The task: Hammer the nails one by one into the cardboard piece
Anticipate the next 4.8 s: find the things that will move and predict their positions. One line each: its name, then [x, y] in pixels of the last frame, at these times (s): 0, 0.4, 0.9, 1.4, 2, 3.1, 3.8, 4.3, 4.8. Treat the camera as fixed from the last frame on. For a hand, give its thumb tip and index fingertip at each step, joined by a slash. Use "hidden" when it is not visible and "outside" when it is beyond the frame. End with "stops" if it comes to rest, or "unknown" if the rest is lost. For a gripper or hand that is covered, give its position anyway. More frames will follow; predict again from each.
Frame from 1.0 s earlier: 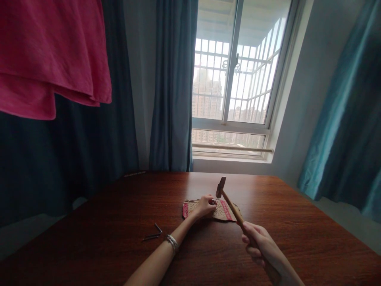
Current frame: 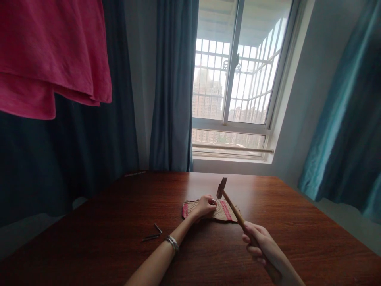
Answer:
wooden-handled hammer: [238, 217] [238, 218] [238, 216] [243, 220] hidden [265, 225] [266, 230] stops
left hand: [214, 207]/[215, 208] [214, 207]/[215, 208] [214, 207]/[215, 209] [214, 206]/[214, 208] [214, 206]/[214, 208] [207, 185]/[209, 182] [169, 204]/[170, 204] [157, 225]/[152, 229] [161, 227]/[160, 223]

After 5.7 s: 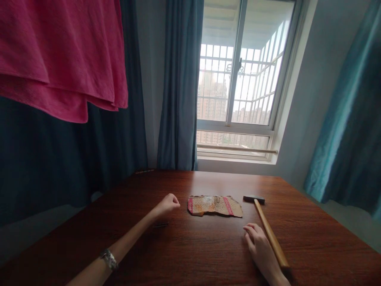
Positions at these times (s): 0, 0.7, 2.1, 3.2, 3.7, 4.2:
dark metal nail: [179, 207] [214, 217] [219, 198] stops
left hand: [179, 206]/[178, 209] [215, 217]/[214, 220] [216, 202]/[221, 191] [221, 198]/[221, 197] stops
right hand: [247, 233]/[241, 229] [216, 217]/[213, 217] [221, 197]/[219, 197] [222, 200]/[218, 200] [222, 200]/[219, 202] [250, 206]/[250, 200]

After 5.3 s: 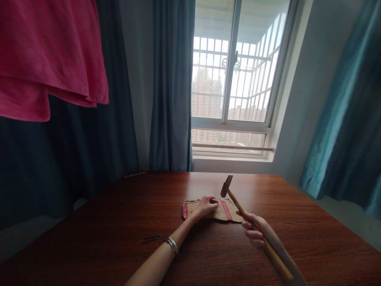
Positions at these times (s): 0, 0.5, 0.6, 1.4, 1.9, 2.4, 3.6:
wooden-handled hammer: [246, 218] [243, 219] [242, 219] [242, 217] [237, 221] stops
right hand: [243, 212]/[237, 213] [238, 213]/[234, 216] [237, 213]/[233, 216] [237, 212]/[232, 213] [233, 214]/[232, 218] stops

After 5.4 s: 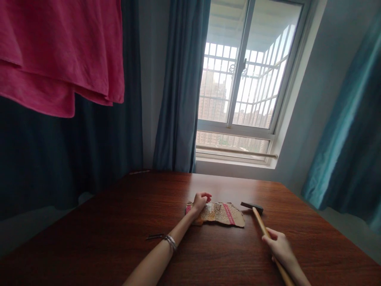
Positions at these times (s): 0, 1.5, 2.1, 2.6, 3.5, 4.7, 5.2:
wooden-handled hammer: [264, 230] [267, 238] stops
dark metal nail: [157, 235] [157, 235] [158, 236] [169, 222] [218, 227] [223, 206] [223, 207]
left hand: [207, 200]/[212, 197] [171, 213]/[175, 214] [156, 234]/[159, 237] [170, 223]/[170, 224] [221, 228]/[220, 230] [222, 207]/[222, 197] [222, 209]/[222, 200]
right hand: [264, 236]/[261, 229] [269, 238]/[268, 233] [277, 240]/[272, 236] [272, 241]/[266, 238] [220, 227]/[216, 224] [226, 204]/[223, 204] [225, 205]/[222, 205]

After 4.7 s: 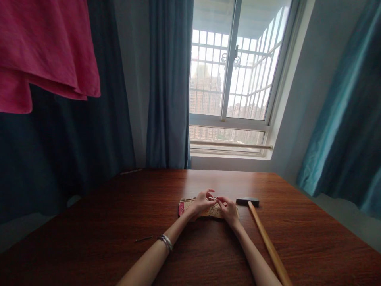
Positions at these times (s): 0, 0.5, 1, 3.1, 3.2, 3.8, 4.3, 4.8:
wooden-handled hammer: [262, 230] [262, 230] [262, 230] hidden [259, 219] [239, 217] stops
left hand: [215, 202]/[215, 192] [215, 204]/[215, 195] [216, 202]/[216, 198] [215, 202]/[216, 201] stops

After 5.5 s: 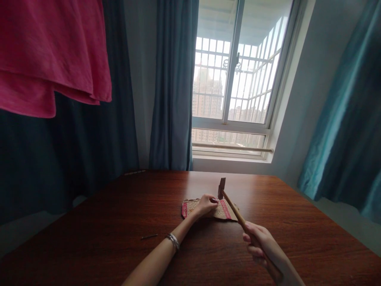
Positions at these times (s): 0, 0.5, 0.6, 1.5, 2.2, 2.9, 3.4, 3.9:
wooden-handled hammer: [240, 217] [240, 217] [240, 216] [239, 218] [239, 216] [238, 218] [257, 219] [266, 222]
left hand: [216, 204]/[218, 204] [217, 205]/[218, 205] [217, 205]/[218, 205] [216, 205]/[218, 204] [217, 205]/[218, 205] [216, 205]/[218, 204] [208, 194]/[212, 191] [204, 198]/[205, 197]
right hand: [244, 222]/[246, 230] [244, 224]/[245, 230] [244, 223]/[246, 230] [243, 224]/[246, 233] [243, 223]/[245, 232] [243, 226]/[241, 230] [258, 229]/[256, 228] [272, 237]/[272, 240]

